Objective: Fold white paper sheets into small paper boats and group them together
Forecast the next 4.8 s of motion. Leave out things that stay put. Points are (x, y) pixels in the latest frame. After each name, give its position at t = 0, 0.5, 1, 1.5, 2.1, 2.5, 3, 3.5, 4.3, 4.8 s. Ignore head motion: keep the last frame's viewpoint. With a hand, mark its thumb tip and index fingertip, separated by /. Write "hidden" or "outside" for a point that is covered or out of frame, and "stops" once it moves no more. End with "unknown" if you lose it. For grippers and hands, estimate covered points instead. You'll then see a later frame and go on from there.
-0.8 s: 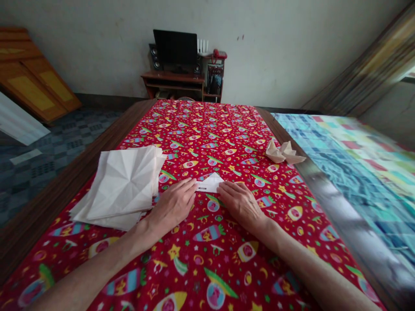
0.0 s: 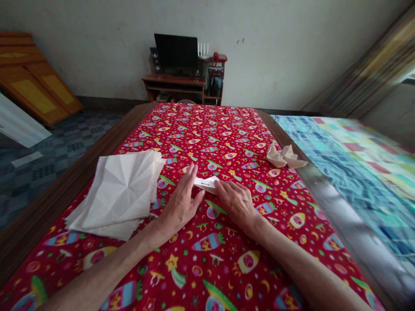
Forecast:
white folded paper boat: (207, 184) (206, 188) (213, 197) (214, 200) stops
left hand: (202, 191)/(199, 168) (213, 191)/(218, 171) (203, 190)/(210, 185) (204, 196)/(218, 187) (205, 197)/(215, 187) (205, 205)/(211, 198) (202, 203)/(214, 195) (202, 204)/(211, 196) (206, 212)/(214, 201) (214, 204)/(219, 190)
right hand: (219, 192)/(214, 185) (215, 196)/(210, 193) (224, 195)/(219, 194) (225, 198)/(217, 188) (226, 199)/(218, 190) (228, 202)/(218, 192) (221, 213)/(217, 210) (225, 216)/(219, 216) (222, 215)/(214, 209) (221, 215)/(214, 210)

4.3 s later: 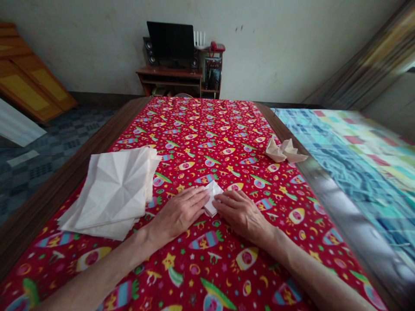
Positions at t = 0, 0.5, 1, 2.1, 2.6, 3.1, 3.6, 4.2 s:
left hand: (203, 209)/(212, 198) (211, 201)/(217, 186) (192, 210)/(203, 197) (190, 209)/(201, 197) (203, 205)/(209, 200) (204, 193)/(204, 198) (204, 193)/(201, 197) (204, 193)/(197, 195)
right hand: (220, 212)/(212, 205) (219, 212)/(212, 207) (219, 213)/(212, 207) (218, 215)/(211, 208) (218, 213)/(213, 208) (221, 194)/(221, 198) (218, 195)/(220, 195) (218, 192)/(223, 197)

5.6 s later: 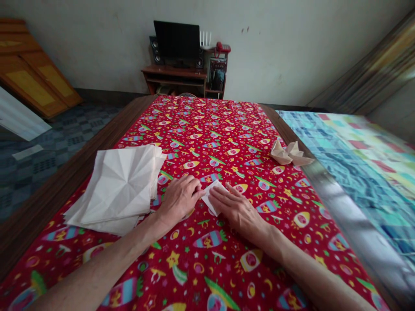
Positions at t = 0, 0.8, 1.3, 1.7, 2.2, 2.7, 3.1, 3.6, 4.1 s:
white folded paper boat: (213, 196) (215, 196) (219, 185) (223, 196) (218, 198) (218, 194) (216, 193) (216, 193) (219, 191)
left hand: (203, 191)/(198, 192) (206, 190)/(202, 197) (225, 196)/(226, 200) (210, 210)/(219, 192) (210, 205)/(214, 205) (210, 199)/(208, 203) (207, 193)/(204, 198) (207, 194)/(202, 195) (218, 215)/(227, 199)
right hand: (220, 209)/(206, 199) (217, 206)/(214, 201) (223, 203)/(215, 182) (232, 189)/(224, 187) (230, 204)/(227, 205) (229, 199)/(227, 205) (226, 194)/(229, 200) stops

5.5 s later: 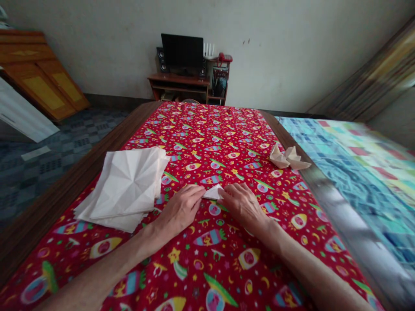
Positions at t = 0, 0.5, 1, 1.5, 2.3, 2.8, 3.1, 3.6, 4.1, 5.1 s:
white folded paper boat: (213, 193) (213, 187) (219, 187) (217, 197) (217, 199) (217, 200) (217, 201) (217, 194) (217, 192) (213, 196)
left hand: (200, 196)/(209, 191) (213, 192)/(205, 168) (212, 197)/(219, 173) (212, 195)/(217, 194) (212, 202)/(213, 205) (211, 197)/(208, 201) (215, 197)/(207, 200) (210, 200)/(203, 200) (208, 193)/(213, 192) (210, 192)/(209, 196)
right hand: (219, 200)/(221, 195) (220, 194)/(220, 197) (224, 193)/(220, 190) (226, 198)/(222, 193) (227, 204)/(223, 205) (222, 197)/(226, 202) (220, 198)/(227, 201) (227, 198)/(229, 203) (217, 201)/(221, 207) (220, 197)/(221, 202)

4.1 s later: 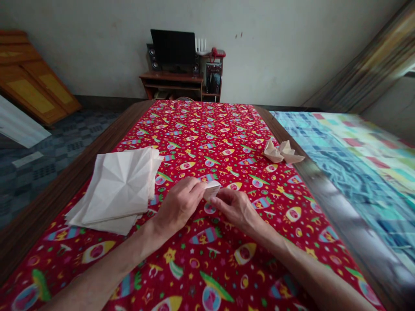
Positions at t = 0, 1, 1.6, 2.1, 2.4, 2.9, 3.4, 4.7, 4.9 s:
white folded paper boat: (211, 190) (208, 194) (208, 194) (208, 193) (209, 196) (212, 196) (213, 180) (214, 189) (213, 191)
left hand: (203, 191)/(207, 190) (205, 190)/(205, 194) (203, 191)/(196, 185) (199, 181)/(200, 183) (208, 187)/(206, 189) (213, 186)/(212, 189) (195, 176)/(196, 178) (209, 192)/(215, 174) (209, 196)/(216, 176)
right hand: (212, 199)/(216, 205) (215, 195)/(216, 200) (215, 194)/(218, 191) (218, 196)/(220, 197) (217, 200)/(221, 201) (218, 189)/(217, 193) (233, 179)/(232, 183) (218, 194)/(218, 178) (217, 192)/(219, 196)

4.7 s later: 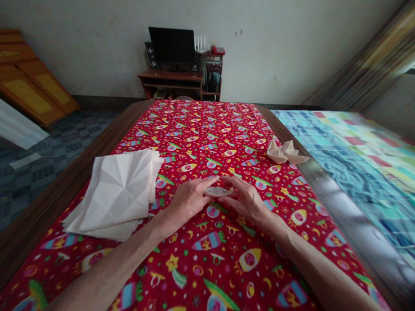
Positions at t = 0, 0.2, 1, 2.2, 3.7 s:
left hand: (211, 195)/(217, 176) (212, 199)/(218, 178) (206, 196)/(211, 200) (212, 186)/(210, 172) (220, 191)/(220, 184)
right hand: (221, 198)/(221, 181) (220, 195)/(222, 199) (222, 200)/(229, 206) (223, 197)/(225, 205) (230, 192)/(231, 198)

